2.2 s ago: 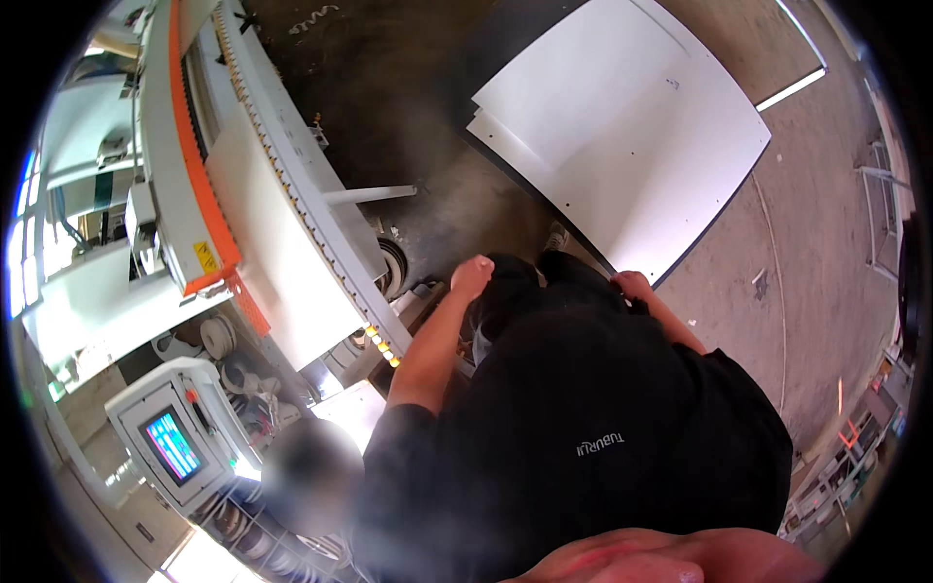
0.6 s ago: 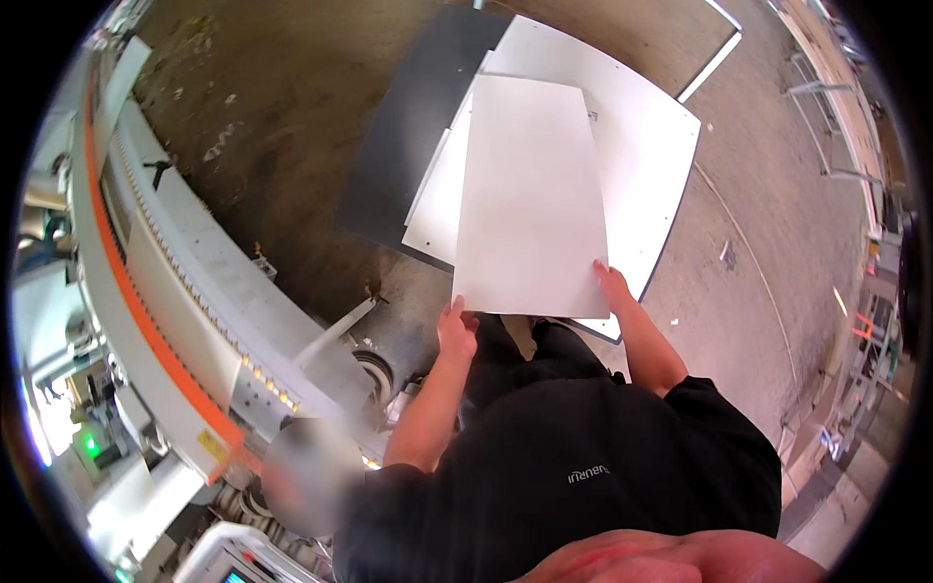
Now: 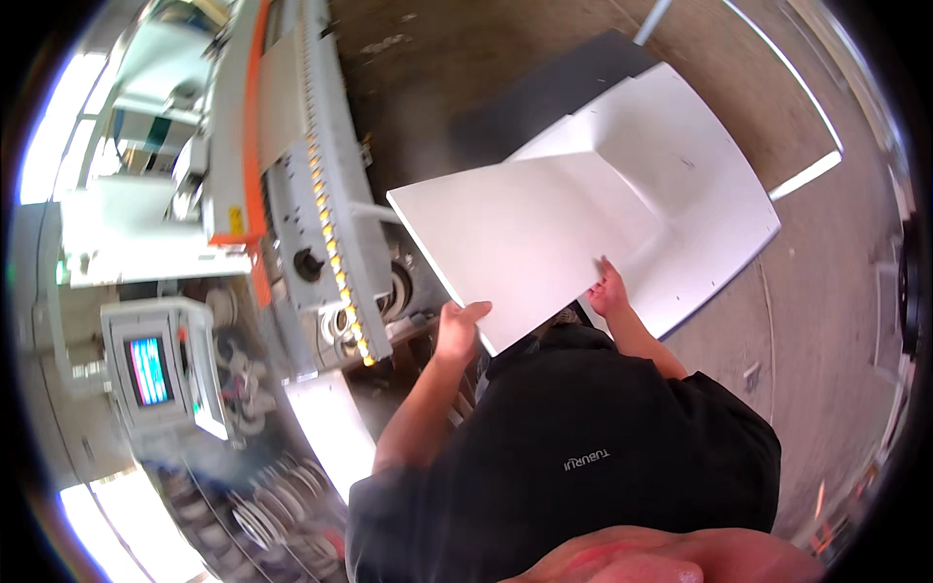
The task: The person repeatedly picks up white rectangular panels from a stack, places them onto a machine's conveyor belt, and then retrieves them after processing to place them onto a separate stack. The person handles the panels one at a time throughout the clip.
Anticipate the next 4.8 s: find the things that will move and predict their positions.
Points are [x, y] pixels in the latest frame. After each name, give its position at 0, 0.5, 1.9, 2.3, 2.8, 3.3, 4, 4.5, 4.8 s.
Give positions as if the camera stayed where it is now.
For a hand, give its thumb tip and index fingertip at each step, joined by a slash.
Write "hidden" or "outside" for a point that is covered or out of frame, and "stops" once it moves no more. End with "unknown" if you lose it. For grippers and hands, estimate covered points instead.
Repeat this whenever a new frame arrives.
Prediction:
plain white rectangular panel: [525, 236] [438, 298] [338, 354] [332, 329] [328, 301] [316, 264] [316, 264] hidden hidden
large white drilled panel: [685, 197] [685, 197] [685, 197] [685, 197] [685, 197] [685, 197] [685, 197] [685, 197] [653, 237]
left hand: [485, 310]/[491, 295] [408, 430]/[414, 423] [404, 456]/[416, 446] [396, 436]/[406, 426] [370, 394]/[381, 381] [426, 388]/[439, 391] [480, 351]/[481, 351] [570, 361]/[570, 364] [560, 292]/[562, 299]
right hand: [602, 258]/[586, 260] [523, 264]/[508, 265] [358, 335]/[363, 320] [351, 301]/[354, 290] [362, 270]/[364, 270] [573, 354]/[578, 348] [621, 386]/[622, 387] [651, 336]/[654, 342] [667, 318]/[661, 328]

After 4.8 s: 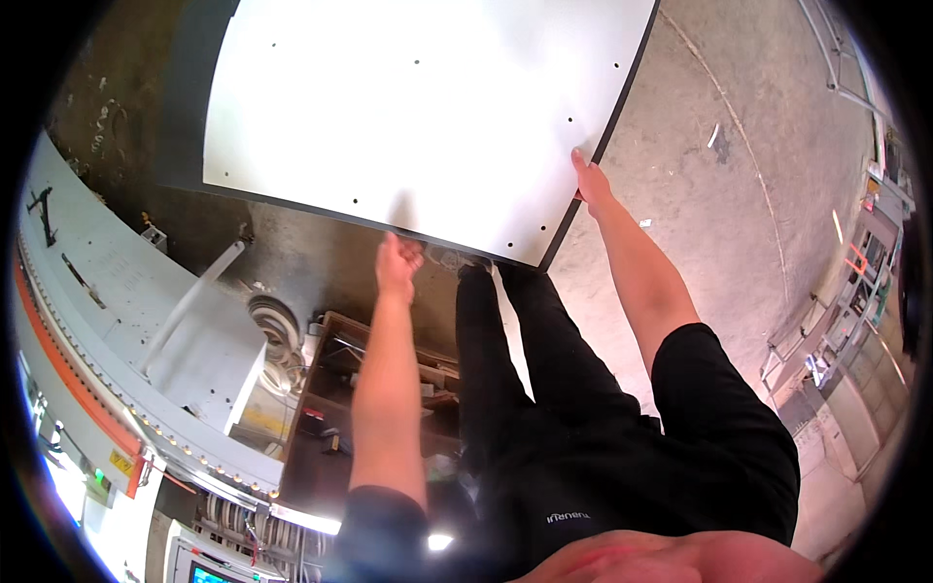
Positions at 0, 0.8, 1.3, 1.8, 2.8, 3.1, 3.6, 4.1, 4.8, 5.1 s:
large white drilled panel: [420, 80] [360, 174] [334, 296] [331, 395] [343, 449] [337, 445] [327, 430] [277, 398] [213, 390] [197, 385]
left hand: [391, 235]/[403, 237] [263, 361]/[276, 337] [291, 513]/[309, 506] [398, 538]/[405, 531] [565, 473]/[577, 451] [576, 460]/[591, 440] [568, 470]/[580, 448] [520, 458]/[532, 427] [481, 448]/[477, 430] [522, 436]/[521, 430]
right hand: [572, 151]/[572, 164] [600, 170]/[568, 170] [615, 198]/[584, 192] [597, 211]/[533, 207] [267, 372]/[280, 333] [252, 370]/[255, 329] [213, 351]/[220, 315] [156, 311]/[177, 279] [400, 428]/[406, 387] [392, 421]/[410, 389]

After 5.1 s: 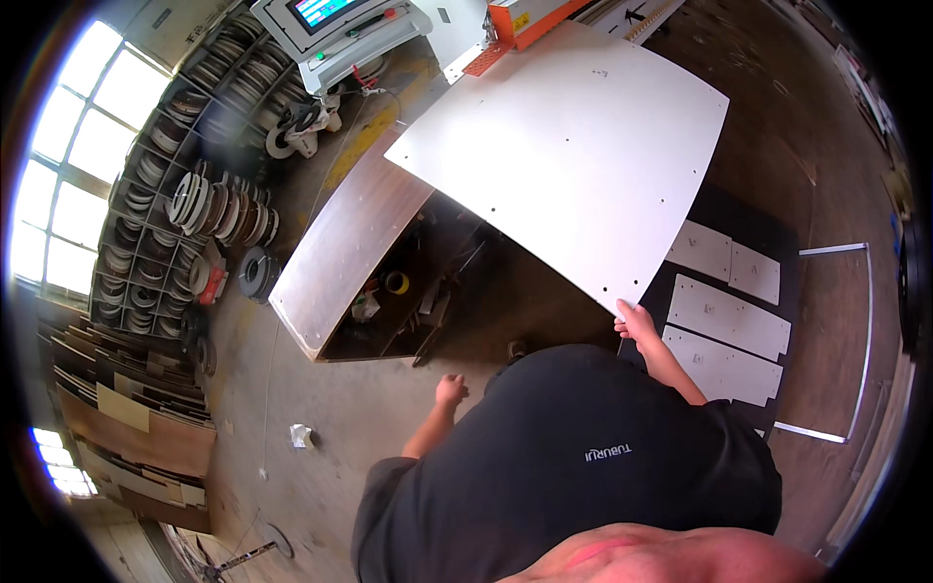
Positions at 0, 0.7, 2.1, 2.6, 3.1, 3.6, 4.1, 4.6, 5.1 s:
large white drilled panel: [576, 146] [684, 89] stops
long notched white panel: [726, 316] [726, 316] [726, 316] [716, 272] [697, 261] [728, 227] [674, 176] [522, 115] [446, 105]
left hand: [467, 375]/[464, 375] [499, 322]/[497, 324] [583, 271]/[577, 269] [576, 265]/[570, 265] [610, 264]/[605, 267] [621, 250]/[620, 249] [558, 192]/[565, 194] [410, 225]/[412, 228] [384, 220]/[372, 214]
right hand: [621, 299]/[620, 311] [605, 338]/[610, 340] [650, 310]/[653, 317] [655, 309]/[661, 317] [602, 291]/[604, 292] [639, 315]/[627, 318] [679, 284]/[670, 278] [587, 162]/[585, 165] [511, 126]/[509, 131]

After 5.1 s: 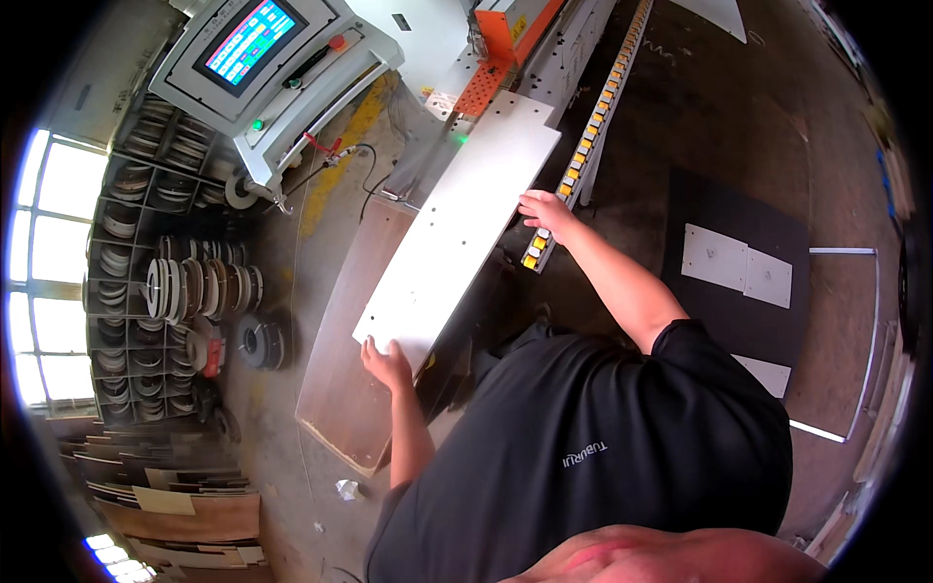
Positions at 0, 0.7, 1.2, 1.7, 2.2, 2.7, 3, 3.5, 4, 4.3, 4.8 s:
long notched white panel: [452, 226] [461, 211] [454, 189] [473, 151] [494, 128] [534, 112] [534, 112] hidden hidden hidden hidden
long notched white panel: [762, 375] [762, 375] [762, 375] [762, 375] [762, 375] [762, 375] [762, 375] [777, 344] [753, 332] [704, 329] [751, 318]
left hand: [393, 342]/[376, 337] [492, 232]/[481, 197] [485, 204]/[476, 171] [508, 160]/[503, 134] [481, 219]/[483, 202] [582, 278]/[586, 277] [584, 349]/[583, 347] [557, 373]/[552, 370] [584, 369]/[580, 368] [602, 319]/[591, 318] [634, 335]/[629, 332]
right hand: [523, 198]/[519, 199] [656, 399]/[662, 399] [640, 390]/[638, 394] [640, 357]/[639, 357] [639, 391]/[639, 389] [638, 383]/[636, 386] [640, 390]/[637, 392] [671, 359]/[674, 361] [648, 338]/[650, 335] [628, 349]/[623, 348] [670, 376]/[655, 375]

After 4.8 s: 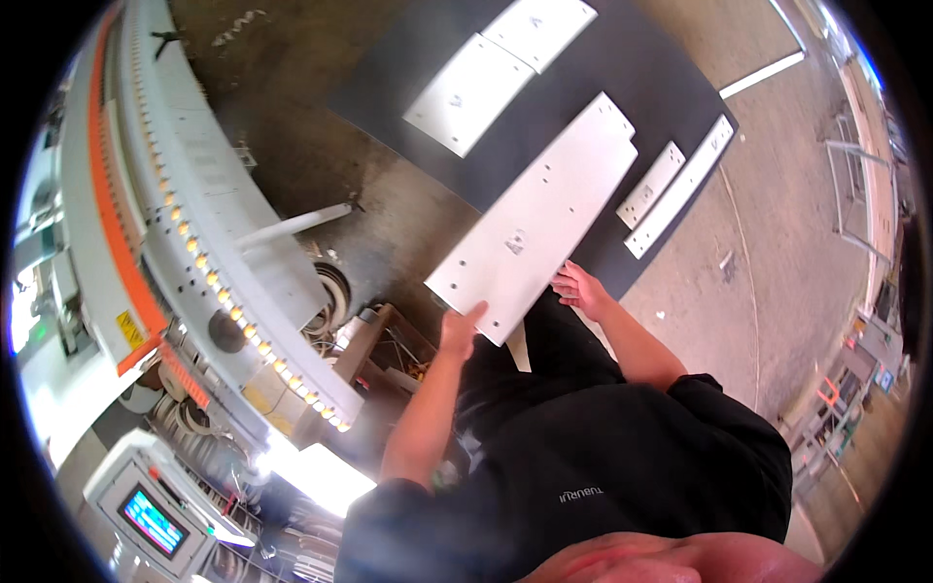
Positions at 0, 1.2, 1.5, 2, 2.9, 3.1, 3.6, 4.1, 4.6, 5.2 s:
long notched white panel: [539, 216] [291, 429] [285, 445] [289, 442] [244, 390] [220, 361] [220, 361] [220, 361] hidden hidden
small white four-hole panel: [468, 95] [468, 95] [468, 95] [468, 95] [468, 95] [468, 95] [468, 95] [468, 95] [468, 95] [430, 112]
small white four-hole panel: [539, 26] [539, 26] [539, 26] [539, 26] [539, 26] [539, 26] [539, 26] [539, 26] [539, 26] [510, 54]
left hand: [485, 305]/[481, 299] [383, 493]/[381, 489] [366, 489]/[354, 497] [308, 414]/[279, 410] [243, 364]/[223, 358] [267, 347]/[252, 338] [407, 335]/[405, 327] [410, 266]/[412, 265] [437, 220]/[440, 221] [411, 167]/[414, 173]
right hand: [569, 264]/[557, 274] [280, 358]/[284, 354] [282, 400]/[286, 392] [540, 284]/[544, 278] [547, 304]/[547, 299] [540, 313]/[541, 306] [544, 258]/[545, 258] [530, 201]/[531, 207] [526, 82]/[545, 73] [513, 109]/[531, 100]

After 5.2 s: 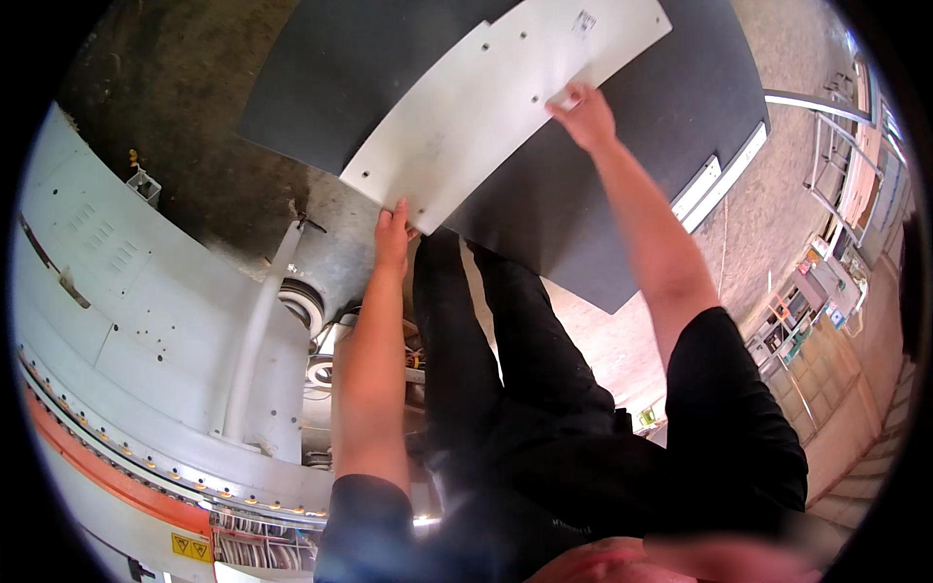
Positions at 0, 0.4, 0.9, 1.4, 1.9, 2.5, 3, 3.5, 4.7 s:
small white four-hole panel: [437, 138] [369, 261] [373, 345] outside outside outside outside outside outside
small white four-hole panel: [576, 41] [532, 160] [538, 208] [617, 210] [532, 301] [460, 360] [461, 383] [439, 410] outside
left hand: [401, 204]/[401, 201] [341, 317]/[329, 303] [361, 354]/[344, 337] [394, 536]/[384, 522] outside [382, 529]/[365, 539] [413, 509]/[400, 517] [368, 499]/[342, 510] [434, 559]/[420, 536]
right hand: [549, 108]/[571, 90] [471, 231]/[485, 221] [503, 231]/[495, 234] [609, 205]/[610, 198] [593, 264]/[604, 236] [531, 315]/[545, 284] [538, 353]/[557, 322] [539, 381]/[562, 351] outside/[389, 582]

